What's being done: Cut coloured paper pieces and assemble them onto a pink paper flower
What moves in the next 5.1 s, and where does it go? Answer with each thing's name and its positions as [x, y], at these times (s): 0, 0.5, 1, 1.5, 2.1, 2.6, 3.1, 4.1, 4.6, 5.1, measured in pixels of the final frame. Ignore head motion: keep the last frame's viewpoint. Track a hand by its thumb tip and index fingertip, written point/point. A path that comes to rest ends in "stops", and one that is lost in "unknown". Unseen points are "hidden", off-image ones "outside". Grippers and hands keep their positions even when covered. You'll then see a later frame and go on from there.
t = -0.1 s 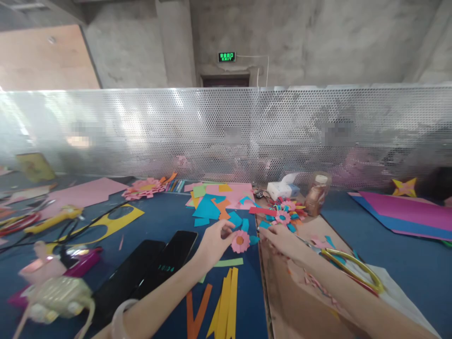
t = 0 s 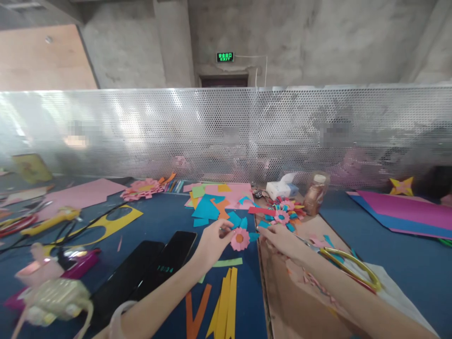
small pink paper flower: [239, 239] [240, 237] [240, 232] [241, 232] [241, 232] [241, 231] [240, 230] [239, 230] [239, 234] [238, 242]

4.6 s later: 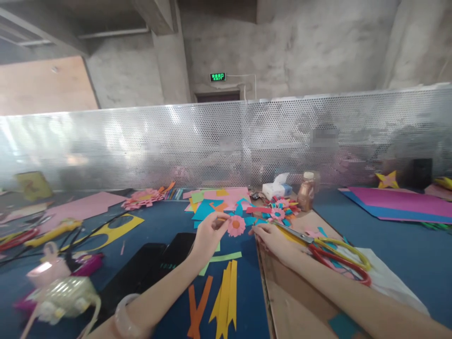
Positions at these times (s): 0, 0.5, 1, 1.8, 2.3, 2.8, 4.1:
small pink paper flower: [236, 225] [235, 232] [241, 238] [245, 234] stops
left hand: [230, 220]/[230, 220] [231, 223]/[231, 222] [237, 229]/[238, 228] [232, 244]/[229, 242] [201, 211]/[203, 207] [137, 207]/[132, 204] [151, 210]/[146, 208]
right hand: [253, 226]/[250, 236] [260, 215]/[252, 232] [255, 221]/[250, 230] [253, 227]/[252, 218] [251, 225]/[252, 215] [251, 223]/[251, 216] [250, 227]/[247, 220]

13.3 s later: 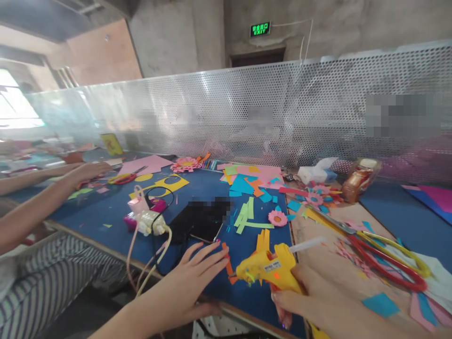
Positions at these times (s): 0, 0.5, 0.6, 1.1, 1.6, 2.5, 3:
yellow hot glue gun: [274, 267] [258, 266] [258, 266] [258, 266] [258, 266] [257, 269] hidden
right hand: [275, 291]/[278, 300] [261, 288]/[265, 293] [262, 287]/[265, 293] [265, 287]/[269, 297] [264, 286]/[267, 293] [271, 302]/[272, 306] unknown

